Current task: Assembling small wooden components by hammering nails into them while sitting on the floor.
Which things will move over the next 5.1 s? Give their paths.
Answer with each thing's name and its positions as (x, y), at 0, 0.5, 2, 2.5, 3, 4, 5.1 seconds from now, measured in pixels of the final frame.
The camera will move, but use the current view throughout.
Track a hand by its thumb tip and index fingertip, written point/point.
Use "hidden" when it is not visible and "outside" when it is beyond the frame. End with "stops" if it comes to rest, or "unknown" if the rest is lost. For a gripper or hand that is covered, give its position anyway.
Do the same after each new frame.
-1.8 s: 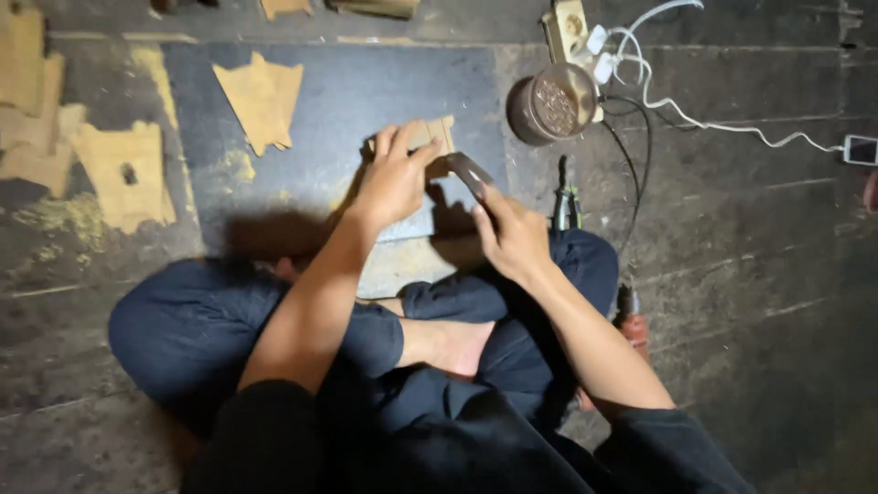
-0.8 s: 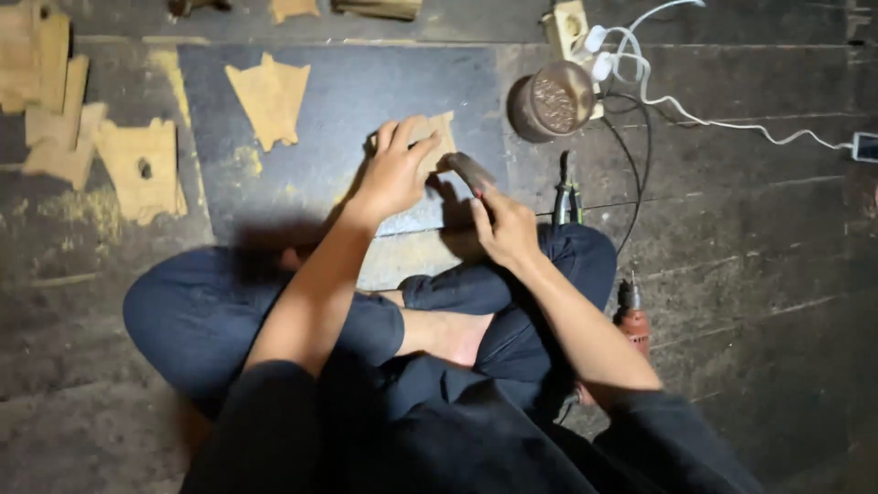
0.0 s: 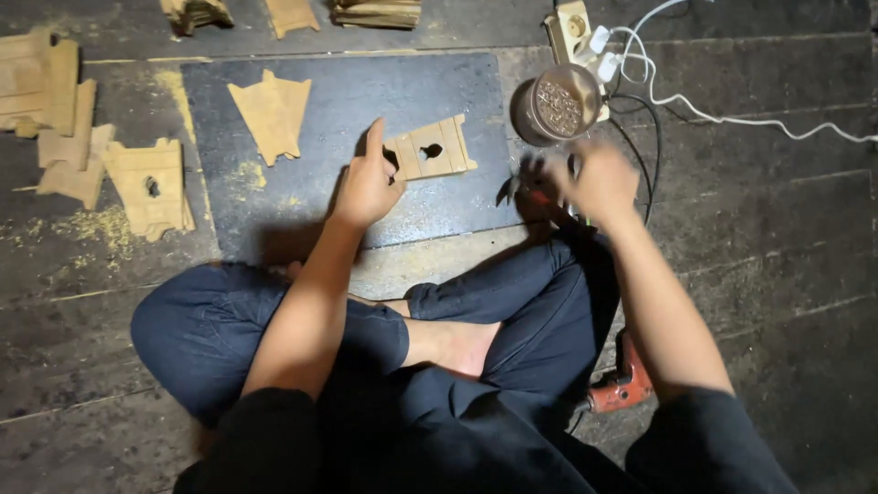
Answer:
tapered wooden assembly with cut-out hole: (428, 151) (436, 148) (451, 155) stops
left hand: (399, 186)/(378, 125) (409, 185)/(402, 128) (429, 189)/(424, 156) (433, 187)/(425, 155) (436, 189)/(424, 157) (431, 188)/(423, 160) (435, 189)/(421, 167)
right hand: (556, 161)/(569, 155) (575, 116)/(584, 97) (505, 146)/(505, 142) (437, 178)/(440, 178) (440, 179)/(444, 179) (439, 191)/(443, 183) (526, 246)/(530, 210)

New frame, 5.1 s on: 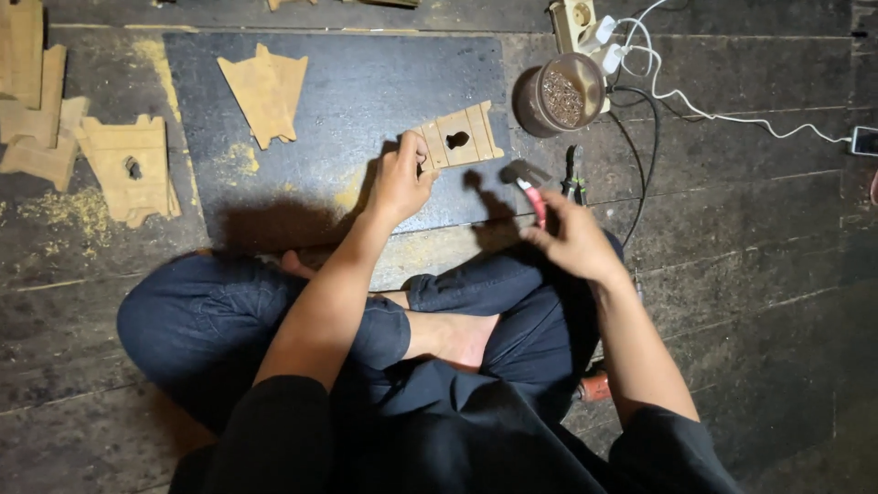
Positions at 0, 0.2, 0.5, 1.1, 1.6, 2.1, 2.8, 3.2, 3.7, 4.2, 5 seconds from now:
claw hammer with red and black handle: (536, 200) (503, 203) (491, 169) (480, 182) (503, 180) (467, 181) (466, 182) (476, 180) (480, 191) (496, 178) (490, 180)
right hand: (527, 237)/(531, 201) (497, 237)/(494, 189) (491, 195)/(490, 152) (482, 206)/(474, 178) (503, 213)/(506, 169) (472, 206)/(469, 175) (468, 206)/(463, 181) (482, 208)/(479, 189) (486, 212)/(474, 205) (504, 202)/(486, 213) (498, 205)/(486, 192)

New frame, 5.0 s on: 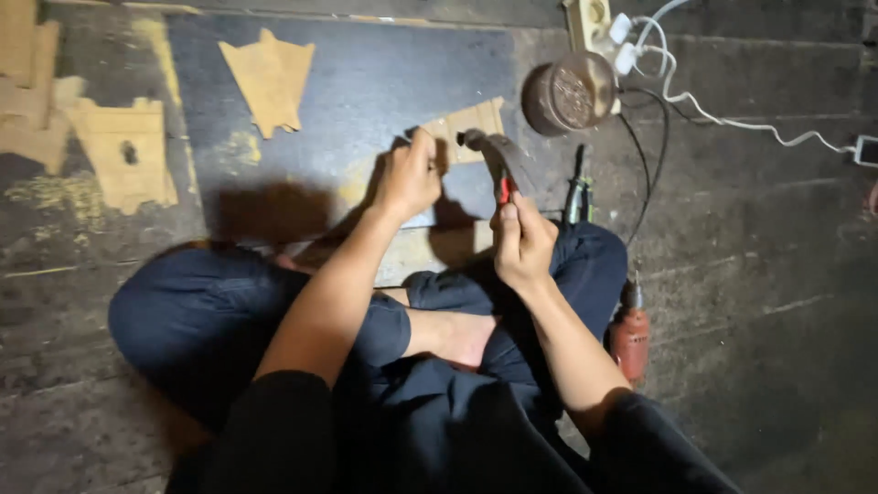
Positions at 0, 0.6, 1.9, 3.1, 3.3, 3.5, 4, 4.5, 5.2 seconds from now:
claw hammer with red and black handle: (503, 184) (499, 191) (530, 219) (531, 232) (531, 232) (531, 232) (531, 232) hidden hidden
left hand: (433, 168)/(430, 156) (432, 169)/(429, 155) (444, 164)/(414, 124) (437, 165)/(424, 122) (439, 165)/(425, 123) (439, 164)/(427, 123) stops
right hand: (509, 209)/(497, 195) (503, 214)/(490, 230) (529, 238)/(533, 228) (567, 112)/(565, 103) (576, 113)/(571, 102) (582, 97)/(587, 102) (574, 103)/(569, 94) (479, 162)/(480, 166) (477, 161)/(480, 167)

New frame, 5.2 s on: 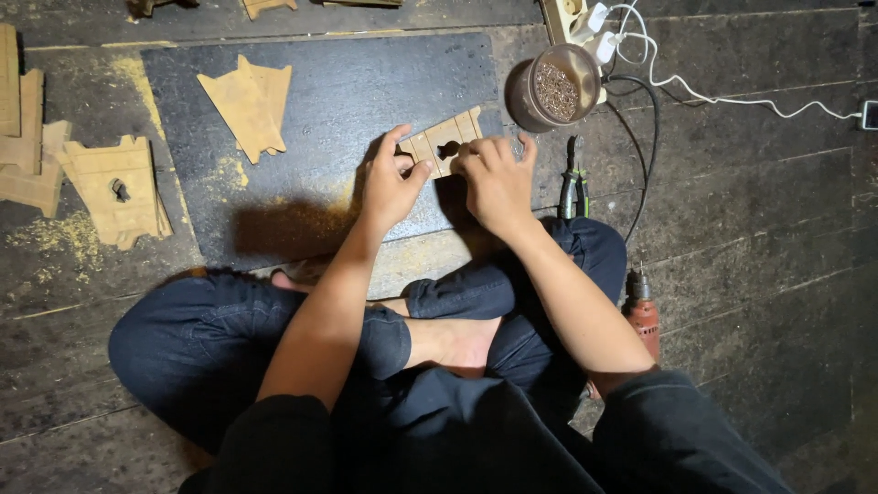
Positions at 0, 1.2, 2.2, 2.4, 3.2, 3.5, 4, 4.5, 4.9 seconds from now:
claw hammer with red and black handle: hidden (512, 218) (481, 186) (484, 193) (481, 189) (485, 190) (490, 192) (509, 196) (515, 209)
tapered wooden assembly with cut-out hole: (444, 145) (442, 145) (440, 138) (441, 137) (442, 142) (445, 141) (438, 138) (424, 145) (432, 153)
left hand: (426, 166)/(410, 128) (421, 160)/(407, 125) (423, 162)/(411, 128) (423, 158)/(411, 124) (424, 161)/(407, 129) (428, 162)/(411, 129) (427, 160)/(408, 132) (401, 146)/(393, 144) (400, 184)/(411, 142)
right hand: (458, 162)/(461, 168) (517, 232)/(512, 208) (487, 207)/(479, 194) (483, 209)/(478, 193) (483, 207)/(480, 198) (485, 205)/(482, 203) (489, 211)/(488, 193) (515, 218)/(511, 195) (545, 110)/(550, 103)

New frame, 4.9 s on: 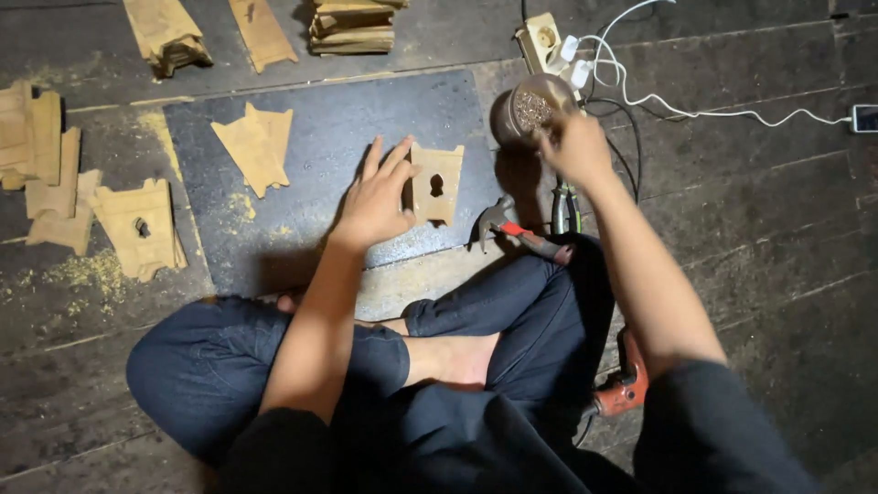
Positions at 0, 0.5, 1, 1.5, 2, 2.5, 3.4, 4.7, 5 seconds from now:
claw hammer with red and black handle: (517, 232) (517, 232) (517, 232) (517, 232) (517, 232) hidden hidden (522, 201) (523, 195)
tapered wooden assembly with cut-out hole: (434, 185) (448, 181) (453, 186) (455, 183) (449, 173) stops
left hand: (405, 216)/(414, 177) (439, 210)/(416, 188) (433, 214)/(420, 198) (435, 212)/(422, 202) (440, 210)/(423, 201) (442, 214)/(420, 200) (442, 214)/(420, 201) (438, 211)/(438, 187) (437, 211)/(438, 187)
right hand: (539, 137)/(544, 130) (548, 131)/(552, 122) (552, 132)/(546, 113) (559, 116)/(553, 104) (558, 121)/(557, 97) (481, 186)/(479, 162) (463, 190)/(457, 176) (511, 223)/(517, 198) (520, 215)/(524, 182)

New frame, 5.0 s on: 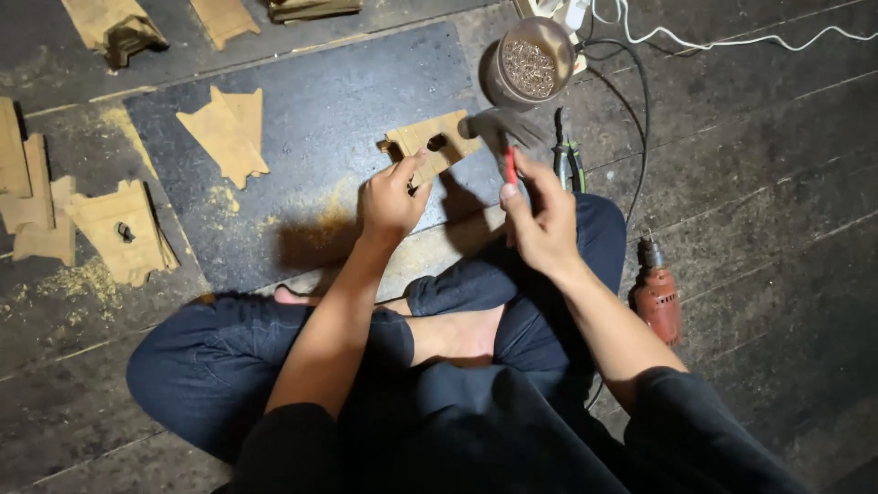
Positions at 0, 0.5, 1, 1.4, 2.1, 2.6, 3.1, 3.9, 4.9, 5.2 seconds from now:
claw hammer with red and black handle: (509, 163) (486, 180) (508, 174) (481, 190) (513, 185) (511, 198) stops
left hand: (428, 185)/(426, 160) (430, 186)/(427, 159) (428, 183)/(423, 161) (430, 183)/(424, 163) (425, 178)/(396, 135) (423, 173)/(398, 162) (423, 173)/(404, 168) stops
right hand: (510, 185)/(512, 148) (487, 200)/(489, 173) (502, 193)/(508, 164) (479, 211)/(481, 187) (521, 204)/(522, 193) (488, 162)/(487, 150) (536, 80)/(530, 70) (548, 66)/(550, 63) (568, 61)/(565, 62) (545, 72)/(549, 66)

